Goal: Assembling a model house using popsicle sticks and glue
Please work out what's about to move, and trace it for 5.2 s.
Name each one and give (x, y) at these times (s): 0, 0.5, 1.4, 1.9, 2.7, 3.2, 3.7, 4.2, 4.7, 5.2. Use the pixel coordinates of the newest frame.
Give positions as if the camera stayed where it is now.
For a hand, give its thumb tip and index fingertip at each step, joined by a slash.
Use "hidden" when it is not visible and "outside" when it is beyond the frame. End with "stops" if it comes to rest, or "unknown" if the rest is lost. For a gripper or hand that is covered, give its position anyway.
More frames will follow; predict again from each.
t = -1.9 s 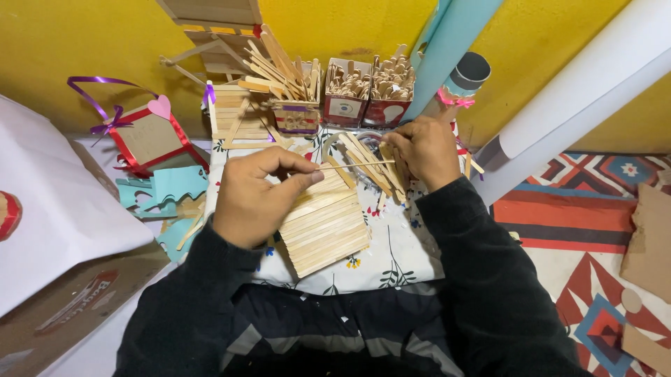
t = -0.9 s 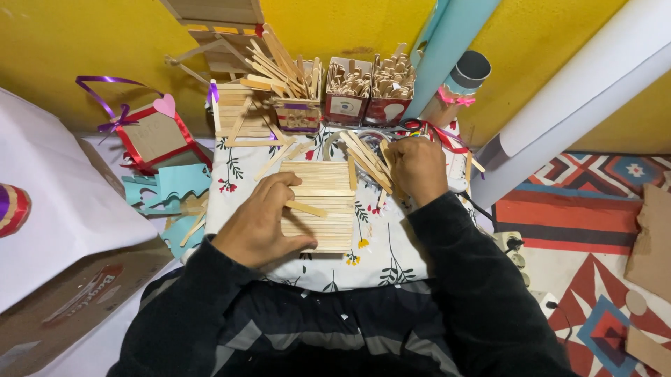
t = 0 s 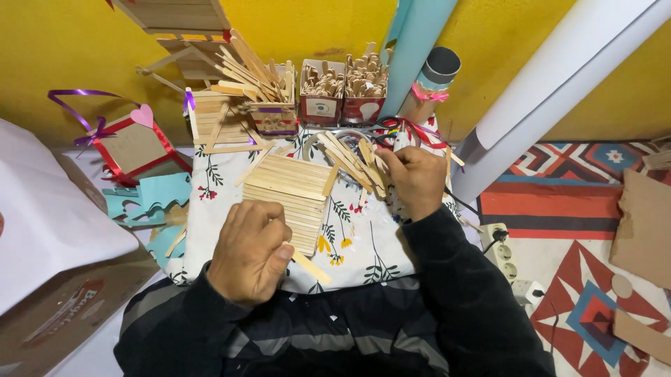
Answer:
single wooden popsicle stick: (302, 262) (329, 266) (294, 252) (308, 259) hidden hidden hidden hidden hidden hidden
white hot glue gun: hidden (403, 159) (403, 159) (419, 160) (394, 216) (373, 200) (381, 195) (371, 175) stops
left hand: (288, 251)/(282, 246) (319, 262)/(306, 259) (308, 257)/(297, 236) (313, 262)/(319, 242) (279, 203)/(258, 187) (275, 209)/(261, 204) stops
right hand: (380, 149)/(387, 158) (338, 270)/(331, 266) (421, 184)/(416, 146) (428, 180)/(436, 138) (378, 229)/(376, 226) (358, 207)/(361, 211) (368, 207)/(372, 216) (360, 183)/(376, 199) (364, 185)/(377, 195) (362, 184)/(363, 185)

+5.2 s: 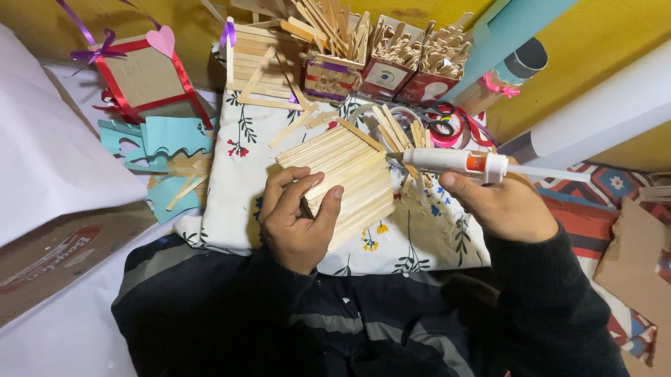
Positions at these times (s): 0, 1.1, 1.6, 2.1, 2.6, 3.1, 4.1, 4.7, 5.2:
white hot glue gun: (454, 162) (454, 163) (452, 170) (452, 167) (452, 169) (451, 232) (445, 233) stops
right hand: (440, 176)/(433, 176) (440, 177)/(433, 175) (438, 184)/(426, 166) (437, 181)/(430, 170) (438, 184)/(429, 170) (437, 245)/(445, 250) (431, 245)/(442, 250) stops

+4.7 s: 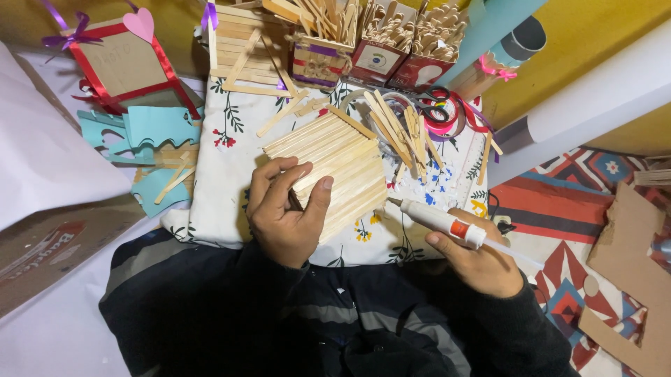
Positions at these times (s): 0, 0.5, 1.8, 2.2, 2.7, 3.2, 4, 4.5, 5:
single wooden popsicle stick: hidden hidden hidden (318, 230) (396, 222) (388, 210) (390, 204) (413, 199) (402, 176)
white hot glue gun: (441, 222) (441, 222) (443, 148) (449, 147) stops
left hand: (326, 180)/(310, 169) (326, 179)/(310, 169) (304, 190)/(300, 159) (343, 230)/(351, 224) (406, 230)/(396, 225) (387, 213)/(378, 194) (391, 206)/(380, 193) (390, 214)/(383, 196) (363, 146)/(376, 123)
right hand: (427, 235)/(439, 240) (426, 234)/(439, 241) (453, 178)/(455, 138) (470, 176)/(476, 157) (405, 246)/(401, 226) (417, 226)/(408, 212) (420, 220)/(416, 204) (411, 214)/(415, 201) (405, 187)/(405, 175)

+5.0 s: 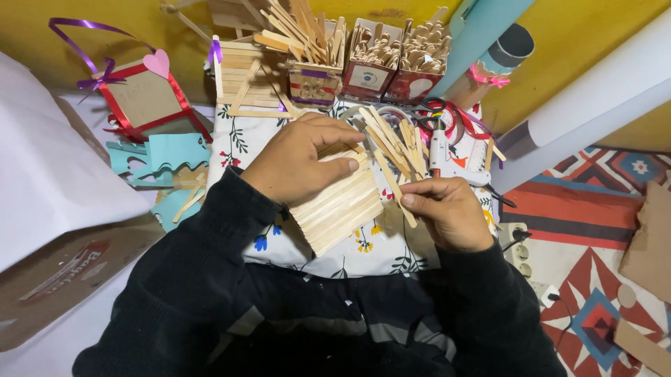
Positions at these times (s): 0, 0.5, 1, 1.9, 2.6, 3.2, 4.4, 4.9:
single wooden popsicle stick: (395, 188) (387, 189) (385, 188) (385, 188) (378, 187) stops
left hand: (349, 163)/(361, 141) (345, 175)/(362, 149) (344, 174)/(361, 149) (352, 176)/(371, 162) stops
right hand: (399, 199)/(398, 187) (393, 199)/(392, 188) (390, 198)/(389, 187) (387, 198)/(386, 188) (381, 199)/(380, 187) (377, 200)/(377, 188) (383, 217)/(380, 204) (385, 216)/(381, 206)

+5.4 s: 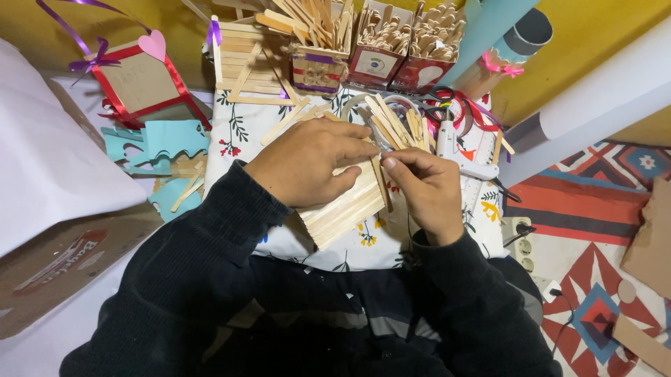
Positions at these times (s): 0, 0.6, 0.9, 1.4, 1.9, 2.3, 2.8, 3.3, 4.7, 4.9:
left hand: (358, 168)/(377, 152) (355, 166)/(378, 150) (355, 170)/(363, 129) (359, 168)/(381, 148) (356, 169)/(374, 152) (358, 170)/(375, 154) (359, 170)/(374, 154) (358, 169)/(374, 153) (352, 186)/(336, 152) (354, 182)/(360, 158)
right hand: (386, 161)/(382, 155) (373, 158)/(371, 152) (373, 155)/(373, 151) (372, 157)/(373, 154) (391, 189)/(387, 176) (387, 207)/(384, 194) (383, 209)/(381, 198) (385, 208)/(382, 197) (384, 167)/(380, 160) (376, 156)/(374, 154)

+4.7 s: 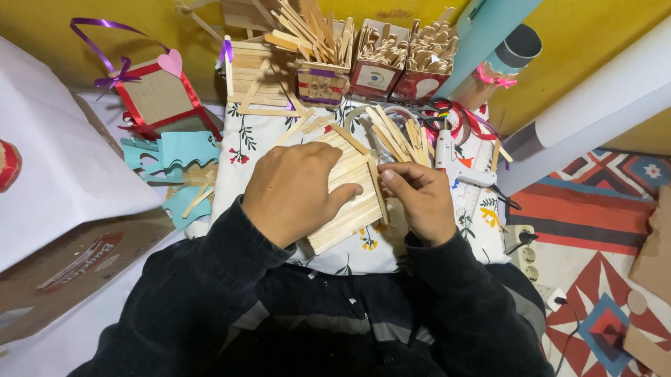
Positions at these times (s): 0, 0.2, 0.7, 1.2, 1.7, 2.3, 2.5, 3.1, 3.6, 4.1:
popsicle stick model house: (331, 193) (330, 192) (330, 191) (330, 191) (331, 190) (330, 189) (331, 189) (331, 187) (356, 184) (350, 187)
single wooden popsicle stick: (379, 192) (378, 192) (378, 191) (379, 191) (380, 191) (380, 191) (380, 190) (379, 189) (364, 226) (341, 228)
left hand: (352, 190)/(338, 158) (353, 186)/(359, 164) (353, 185)/(362, 168) (354, 183)/(362, 168) (350, 187)/(374, 163) (350, 188)/(371, 163) (350, 187)/(372, 162) (321, 217)/(270, 196) (299, 177)/(300, 153) (294, 170)/(296, 166)
right hand: (383, 173)/(379, 167) (375, 162)/(373, 160) (369, 160)/(371, 159) (371, 160)/(370, 161) (371, 159)/(373, 165) (376, 174)/(379, 165) (374, 175)/(377, 166) (400, 176)/(379, 173) (391, 213)/(379, 213) (389, 229)/(392, 227)

